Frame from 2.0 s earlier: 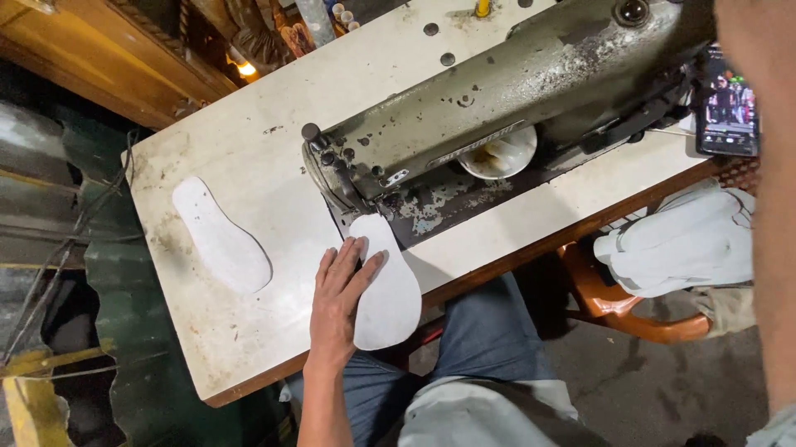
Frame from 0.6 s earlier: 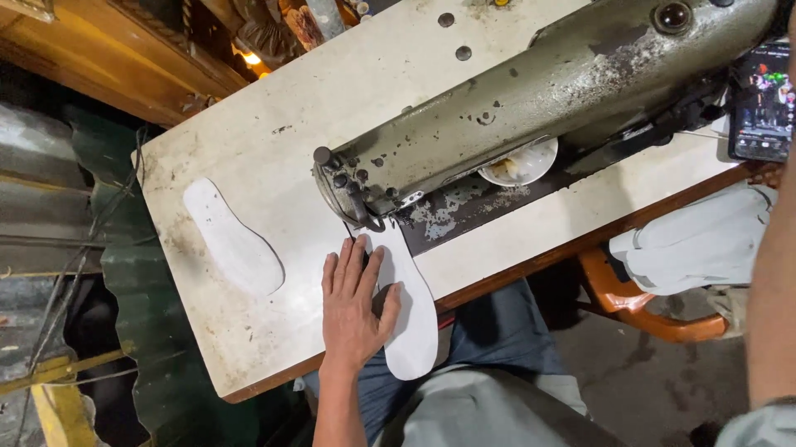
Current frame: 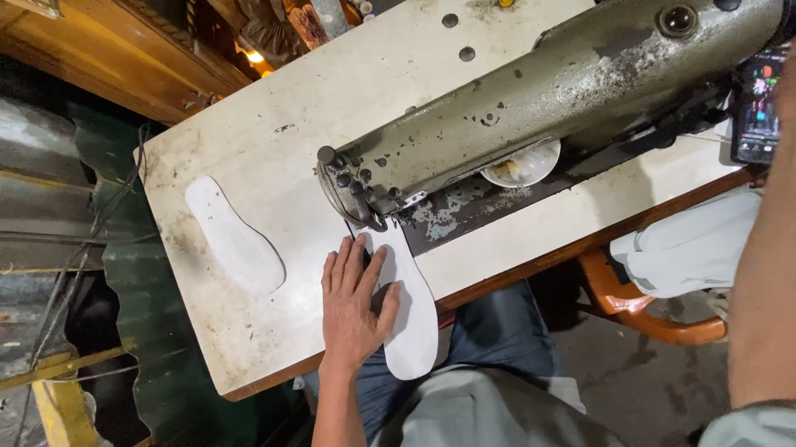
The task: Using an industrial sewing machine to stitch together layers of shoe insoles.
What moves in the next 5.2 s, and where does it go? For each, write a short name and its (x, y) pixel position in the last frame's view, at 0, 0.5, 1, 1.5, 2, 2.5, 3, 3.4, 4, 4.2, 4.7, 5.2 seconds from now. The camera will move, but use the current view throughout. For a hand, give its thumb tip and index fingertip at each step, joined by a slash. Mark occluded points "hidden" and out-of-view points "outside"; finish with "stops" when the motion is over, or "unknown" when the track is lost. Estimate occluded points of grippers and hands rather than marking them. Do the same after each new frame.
white shoe insole: (402, 298) (399, 294) (397, 289) (394, 272) (390, 255) (386, 244) (382, 238) (379, 229) (370, 215) (366, 210) (357, 200) (348, 193)
left hand: (394, 284)/(384, 250) (391, 281)/(382, 250) (386, 275)/(376, 248) (383, 276)/(375, 251) (407, 332)/(392, 288) (406, 323)/(388, 278) (402, 310)/(382, 268) (399, 302)/(373, 258) (396, 286)/(365, 238) (396, 282)/(363, 234) (383, 271)/(358, 228) (379, 261)/(356, 220)

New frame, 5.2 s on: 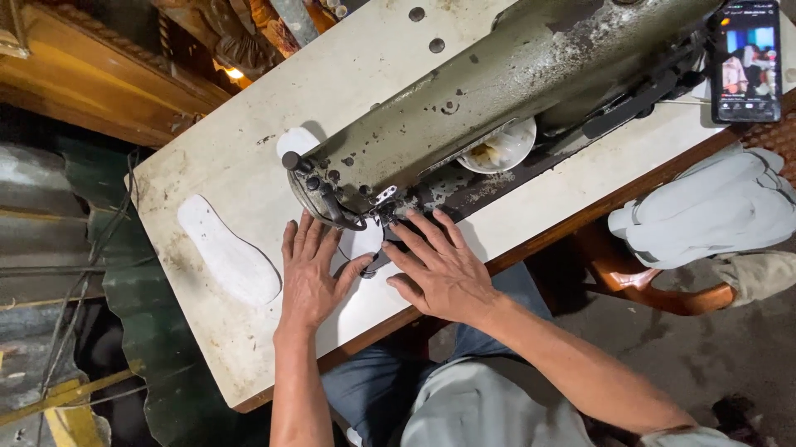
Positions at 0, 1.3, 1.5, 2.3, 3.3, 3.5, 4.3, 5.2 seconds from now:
white shoe insole: (332, 197) (302, 230) (306, 254) (364, 285) (378, 267) (377, 264) (370, 243) (367, 224)
left hand: (371, 262)/(345, 223) (359, 255)/(333, 231) (360, 264)/(341, 241) (386, 335)/(370, 311) (413, 335)/(394, 304) (412, 331)/(391, 298) (416, 309)/(394, 279) (408, 284)/(386, 258)
right hand: (389, 281)/(382, 247) (386, 284)/(384, 241) (386, 283)/(383, 241) (399, 269)/(385, 236) (411, 262)/(391, 242) (413, 262)/(392, 243) (419, 259)/(393, 245) (419, 257)/(399, 238)

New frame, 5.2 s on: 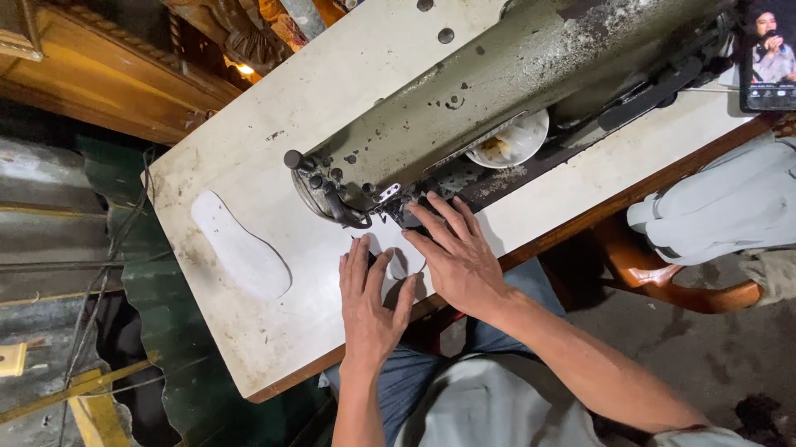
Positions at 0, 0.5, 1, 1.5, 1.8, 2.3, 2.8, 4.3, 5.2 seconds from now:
white shoe insole: (373, 219) (367, 203) (358, 186) (353, 180) (347, 175) (333, 173) (315, 212) (400, 264) (389, 250)
left hand: (414, 279)/(392, 253) (399, 268)/(378, 241) (384, 260)/(360, 225) (380, 254)/(357, 216) (380, 247)/(353, 203) (379, 240)/(347, 200) (383, 252)/(352, 226) (434, 325)/(416, 298) (412, 302)/(389, 271)
right hand: (425, 251)/(405, 233) (422, 249)/(403, 238) (396, 273)/(400, 241) (392, 280)/(393, 234) (389, 282)/(390, 233) (384, 280)/(387, 229) (388, 278)/(391, 227) (433, 259)/(427, 231) (642, 244)/(662, 223)

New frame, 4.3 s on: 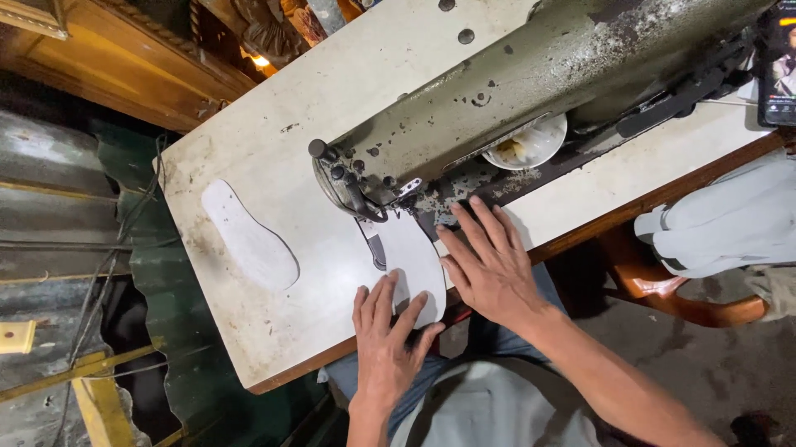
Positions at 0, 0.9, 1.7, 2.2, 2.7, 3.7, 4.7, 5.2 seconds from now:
white shoe insole: (409, 261) (398, 246) (378, 222) (371, 204) (361, 195) (357, 181) (350, 171) (347, 164)
white shoe insole: hidden hidden (724, 222) (723, 225) (625, 338) (444, 310) (427, 315) (422, 307)
left hand: (440, 323)/(424, 295) (418, 300)/(397, 267) (411, 278)/(381, 244) (402, 271)/(367, 231) (401, 265)/(363, 227) (393, 254)/(376, 225) (388, 242)/(380, 222) (384, 235)/(379, 220)
right hand: (443, 257)/(439, 229) (649, 254)/(670, 233) (679, 259)/(677, 235) (744, 250)/(760, 246) (649, 358)/(651, 372) (471, 291)/(436, 286) (452, 308)/(415, 282) (448, 299)/(414, 274)

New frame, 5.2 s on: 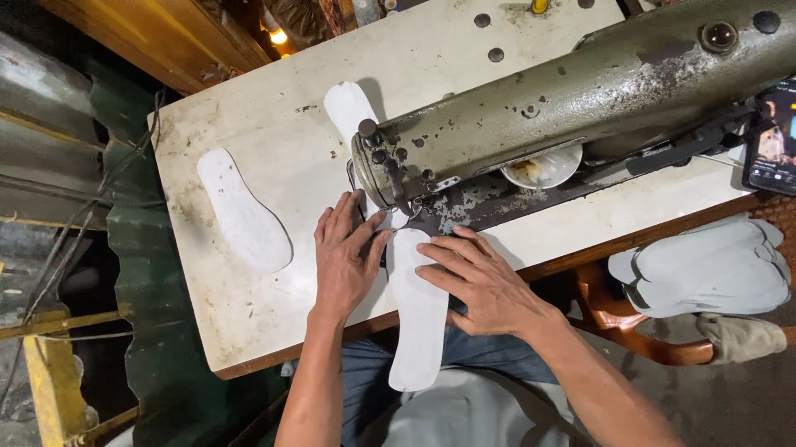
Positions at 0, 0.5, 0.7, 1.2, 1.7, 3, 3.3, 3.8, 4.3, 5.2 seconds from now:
white shoe insole: (366, 155) (357, 146) (356, 145) (349, 141) (353, 137) (328, 172) (249, 198) (219, 187) stops
white shoe insole: (418, 308) (417, 301) (416, 298) (415, 290) (414, 279) (406, 270) (407, 261) (405, 256) (406, 251) (406, 242)
white shoe insole: (244, 212) (244, 212) (244, 212) (244, 212) (244, 212) (244, 212) (231, 209) (209, 202) (201, 199) (201, 199)
left hand: (391, 232)/(387, 216) (388, 226)/(383, 216) (387, 226)/(383, 217) (386, 227)/(386, 220) (384, 222)/(382, 215) (322, 233)/(308, 222) (260, 247)/(233, 232) (265, 242)/(244, 225) (404, 306)/(389, 255) (414, 324)/(402, 278)
right hand: (444, 304)/(417, 274) (442, 298)/(415, 268) (442, 294)/(412, 265) (440, 292)/(410, 258) (438, 288)/(407, 248) (444, 256)/(422, 246) (445, 257)/(424, 243) (445, 256)/(423, 243) (434, 257)/(423, 233) (436, 258)/(427, 229)

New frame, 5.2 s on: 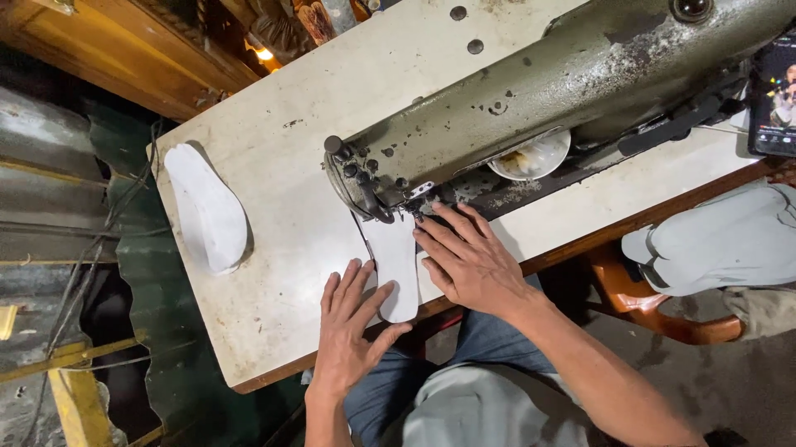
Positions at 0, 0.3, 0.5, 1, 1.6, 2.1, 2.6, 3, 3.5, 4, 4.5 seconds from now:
white shoe insole: (393, 246) (393, 247) (396, 245) (403, 238) (397, 229) (391, 221) (389, 216) (381, 205) (378, 200) (375, 192) (362, 181)
left hand: (409, 327)/(392, 283) (407, 325)/(400, 290) (408, 316)/(396, 285) (412, 307)/(394, 273) (420, 299)/(387, 241) (421, 292)/(382, 233) (418, 286)/(372, 223) (413, 278)/(369, 216) (407, 267)/(362, 204) (408, 255)/(365, 186) (403, 247)/(358, 181)
right hand: (425, 260)/(413, 231) (427, 261)/(418, 226) (427, 262)/(417, 230) (426, 268)/(413, 237) (425, 259)/(414, 239) (417, 270)/(412, 245) (413, 273)/(412, 241) (413, 268)/(413, 242) (417, 268)/(411, 251) (419, 272)/(412, 244) (410, 258)/(408, 236)

